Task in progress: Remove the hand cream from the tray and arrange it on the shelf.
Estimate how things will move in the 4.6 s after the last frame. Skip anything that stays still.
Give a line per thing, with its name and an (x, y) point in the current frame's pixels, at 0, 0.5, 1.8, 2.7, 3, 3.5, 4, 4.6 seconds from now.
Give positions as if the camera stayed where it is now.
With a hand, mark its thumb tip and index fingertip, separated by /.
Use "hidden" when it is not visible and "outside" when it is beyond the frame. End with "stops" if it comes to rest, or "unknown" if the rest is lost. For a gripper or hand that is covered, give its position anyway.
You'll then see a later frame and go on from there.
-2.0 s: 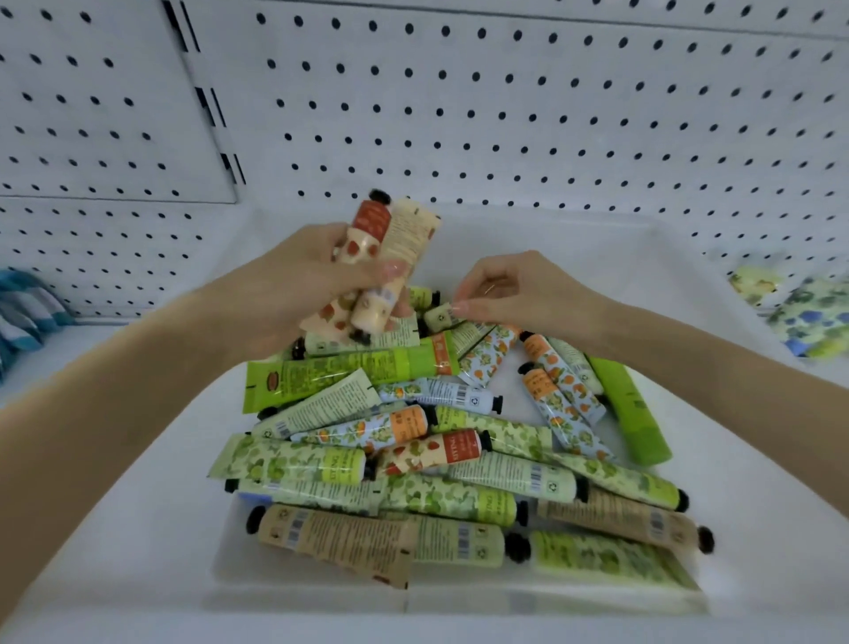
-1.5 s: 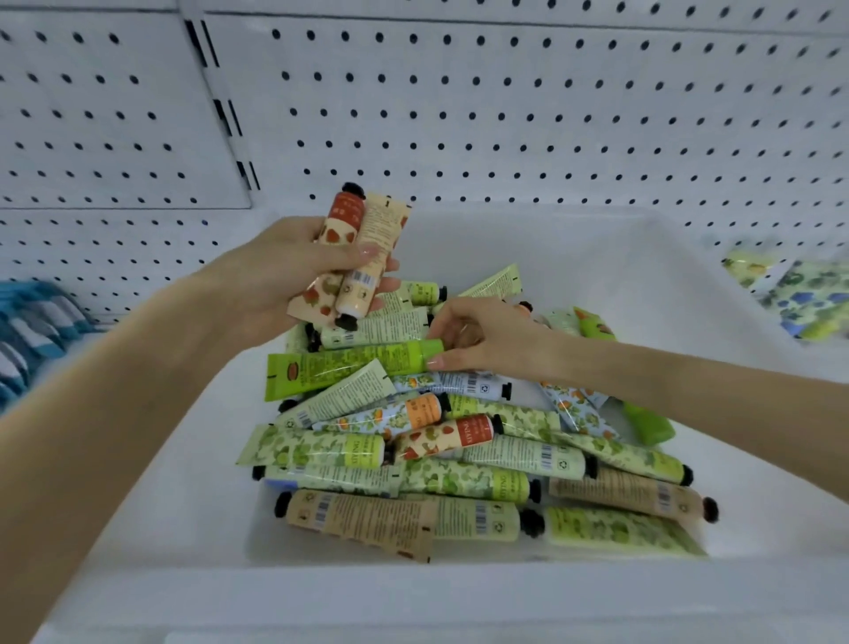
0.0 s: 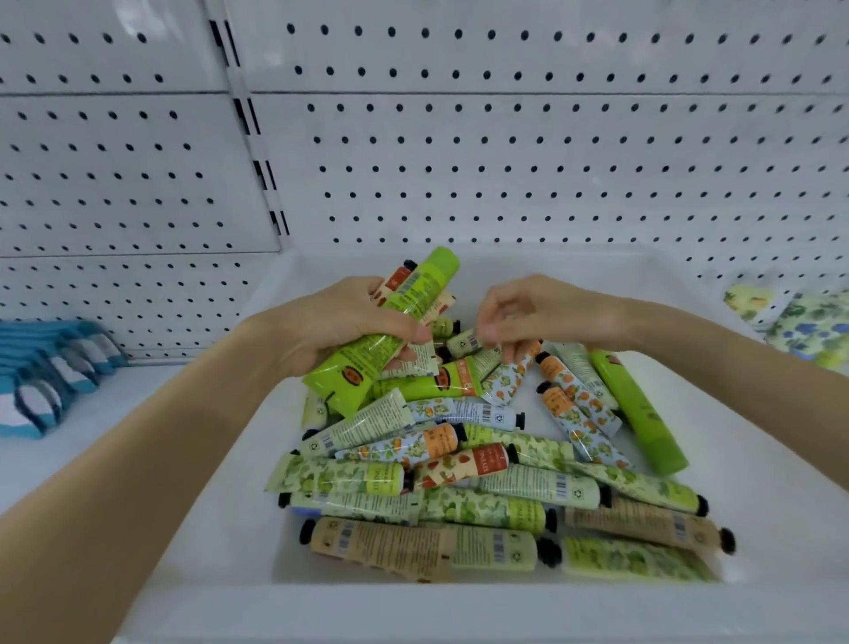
beige hand cream tube with red fruit print: (390, 287) (391, 285) (416, 281) outside outside outside stops
beige hand cream tube with red fruit print: (436, 309) (438, 307) (461, 308) outside outside outside outside outside
beige hand cream tube with red fruit print: (464, 465) (455, 466) (562, 319) outside outside outside outside outside
large bright green tube: (385, 331) (385, 337) (438, 331) outside outside outside outside outside
left hand: (431, 346)/(424, 319) (436, 335)/(431, 318) (482, 336)/(447, 312) outside outside outside outside outside
right hand: (478, 336)/(478, 337) (475, 462)/(475, 441) (608, 300)/(597, 286) outside outside outside outside outside

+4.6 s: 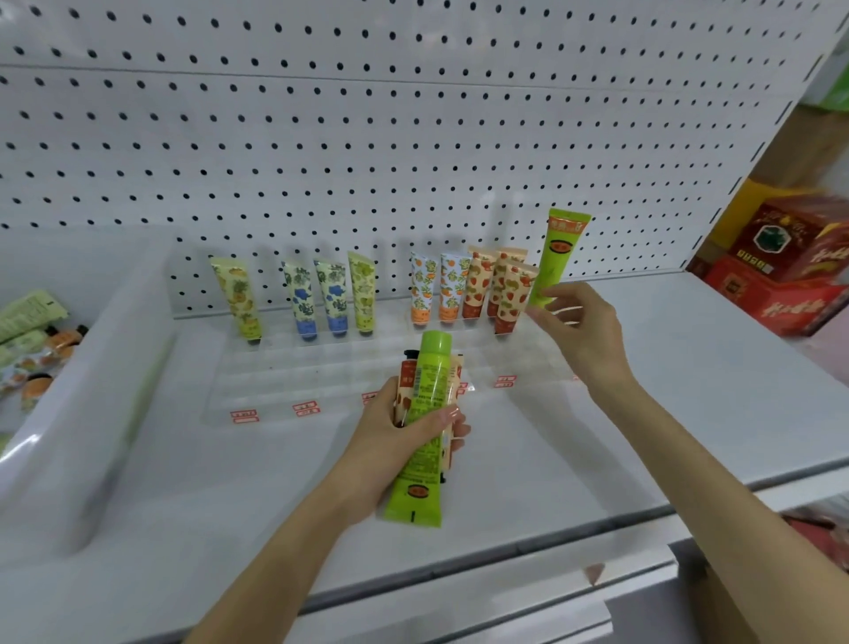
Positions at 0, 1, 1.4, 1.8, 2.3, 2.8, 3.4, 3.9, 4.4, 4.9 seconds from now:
beige hand cream tube with red fruit print: (405, 392) (406, 392) (411, 408) (517, 372) (530, 375) (501, 377) (489, 379) (487, 375) (492, 378) (454, 365)
beige hand cream tube with red fruit print: (452, 398) (443, 392) (441, 406) (537, 363) (545, 370) (515, 369) (504, 370) (501, 368) (508, 370) (468, 349)
large bright green tube: (424, 429) (451, 413) (576, 388) (703, 299) (714, 300) (642, 255) (598, 259) (574, 278) (578, 258) (578, 258)
left hand: (454, 409)/(447, 386) (420, 382)/(446, 382) (442, 385)/(452, 376) (543, 345)/(545, 338) (565, 363)/(552, 345) (528, 362)/(519, 341) (518, 359)/(506, 342) (514, 358)/(502, 341) (520, 362)/(508, 343) (481, 344)/(474, 316)
right hand: (529, 306)/(542, 295) (507, 351)/(502, 341) (652, 389)/(630, 370) (733, 354)/(675, 324) (703, 350)/(637, 323) (605, 296)/(609, 276) (558, 294)/(581, 274) (542, 312)/(564, 291) (585, 295)/(597, 282) (485, 371)/(475, 378)

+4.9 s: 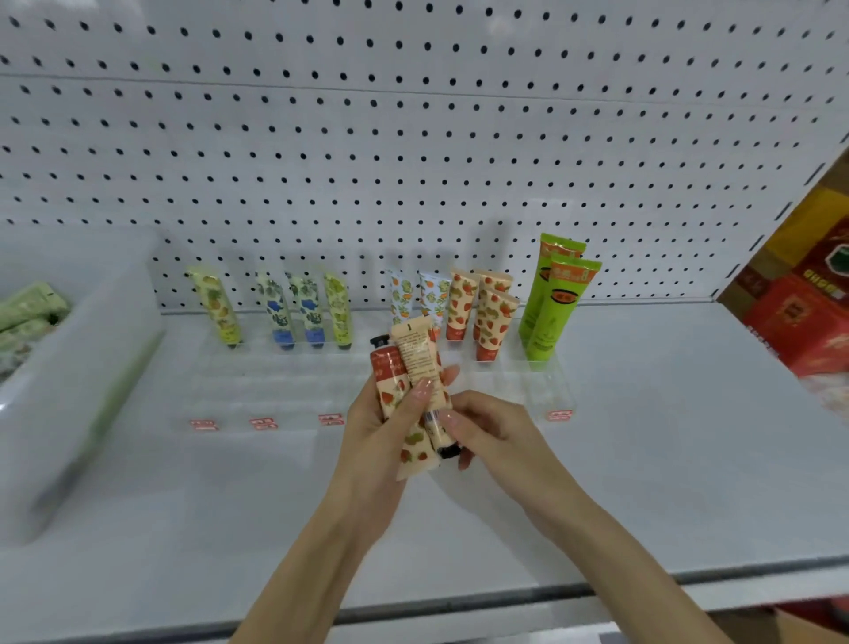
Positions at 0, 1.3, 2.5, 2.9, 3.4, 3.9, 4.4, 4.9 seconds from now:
beige hand cream tube with red fruit print: (401, 405) (328, 396) (329, 400) (330, 402) (328, 401) (369, 395) (507, 335) (498, 346)
beige hand cream tube with red fruit print: (426, 385) (469, 319) (463, 319) stops
left hand: (428, 388)/(433, 351) (335, 373)/(348, 367) (337, 378)/(350, 373) (339, 379)/(350, 377) (321, 372)/(343, 369) (354, 398)/(352, 376) (400, 444)/(405, 394) (400, 439)/(402, 408)
right hand: (437, 412)/(425, 419) (467, 309)/(463, 327) (472, 292)/(481, 294) (467, 297)/(480, 292) (446, 308)/(453, 315) (405, 420)/(391, 425) (546, 320)/(539, 325) (513, 317)/(513, 330)

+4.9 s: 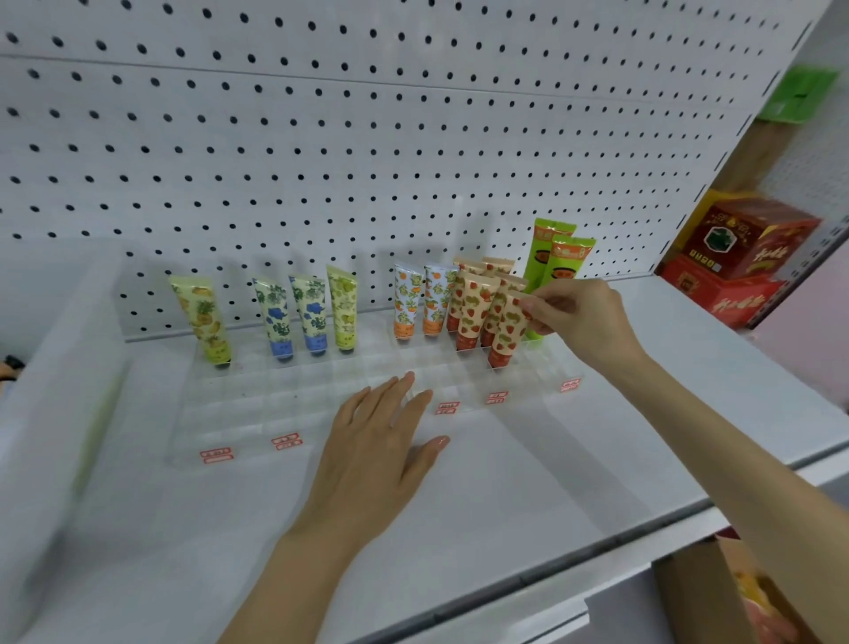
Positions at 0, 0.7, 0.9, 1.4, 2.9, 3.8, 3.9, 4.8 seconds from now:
beige hand cream tube with red fruit print: (511, 327) (507, 330) (508, 330) (540, 343) hidden hidden hidden hidden
left hand: (440, 428)/(422, 402) (443, 432)/(423, 405) (442, 437)/(425, 401) (437, 489)/(409, 424) outside outside outside outside
right hand: (524, 297)/(524, 309) (511, 319)/(518, 310) (516, 322)/(524, 314) (535, 314)/(541, 284) outside outside outside outside

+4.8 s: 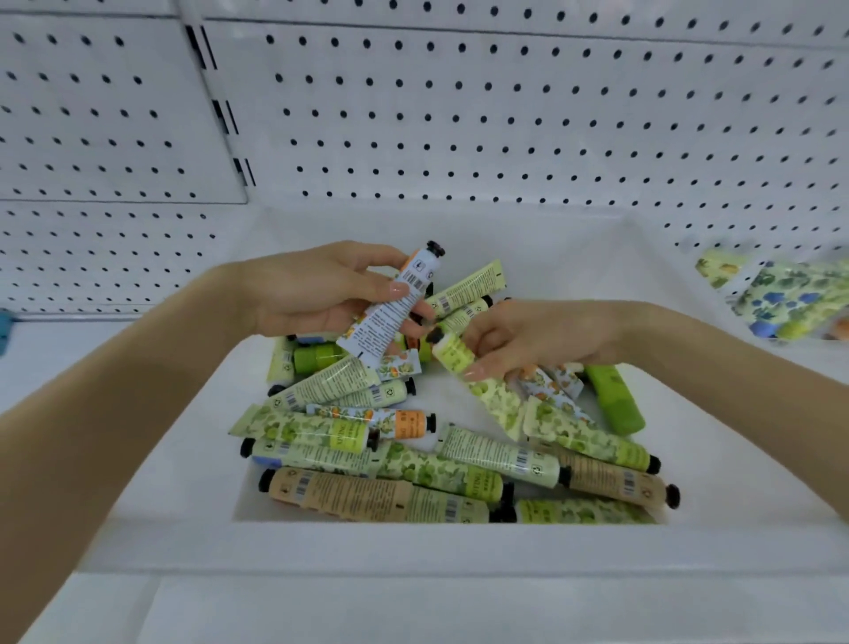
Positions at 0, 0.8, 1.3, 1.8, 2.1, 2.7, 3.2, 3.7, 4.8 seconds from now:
light blue tube with orange print: (393, 305) (408, 322) (382, 274) (374, 248) (371, 249) (393, 311) (378, 267) (369, 255) (366, 255)
green leaf-patterned tube: (478, 381) (444, 324) (417, 280) (410, 247) (407, 246) (415, 343) (390, 319) (381, 309) (381, 313)
pale green tube with blue band: (501, 457) (501, 457) (501, 457) (493, 447) (477, 350) (436, 277) (413, 254) (402, 247) (405, 247)
pale green tube with blue band: (550, 341) (550, 341) (550, 341) (550, 341) (550, 341) (550, 341) (550, 341) (550, 341) (511, 336)
large bright green tube: (610, 392) (610, 392) (610, 392) (610, 392) (610, 392) (610, 392) (610, 392) (581, 380) (548, 350)
left hand: (403, 295)/(422, 282) (457, 327)/(472, 314) (425, 275)/(439, 279) (417, 246)/(440, 223) (415, 236)/(435, 224) (459, 287)/(473, 299) (443, 283)/(445, 281) (441, 272)/(433, 269) (436, 262)/(434, 265)
right hand: (461, 376)/(465, 365) (454, 308)/(454, 298) (470, 434)/(476, 426) (464, 439)/(462, 443) (475, 308)/(453, 315) (474, 258)/(472, 256) (535, 306)/(554, 299) (508, 326)/(534, 330) (477, 314)/(461, 326)

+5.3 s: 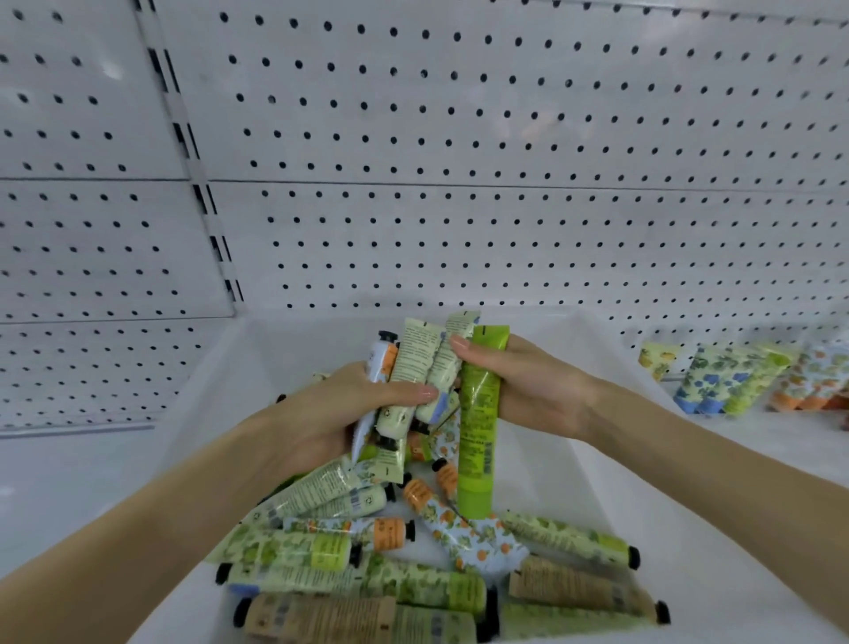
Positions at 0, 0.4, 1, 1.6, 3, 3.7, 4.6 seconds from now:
light blue tube with orange print: (373, 393) (364, 372) (448, 313) outside outside outside outside
green leaf-patterned tube: (389, 451) (384, 444) (478, 388) outside outside outside outside
pale green tube with blue band: (407, 381) (393, 363) (484, 297) outside outside outside outside
pale green tube with blue band: (446, 369) (435, 346) (656, 266) outside outside outside outside
large bright green tube: (480, 420) (483, 411) (731, 329) outside outside outside outside
left hand: (444, 394)/(449, 383) (435, 392)/(434, 376) (535, 329)/(518, 299) outside outside outside outside
right hand: (447, 343)/(414, 355) (451, 335)/(422, 362) (657, 300)/(643, 256) outside outside outside outside

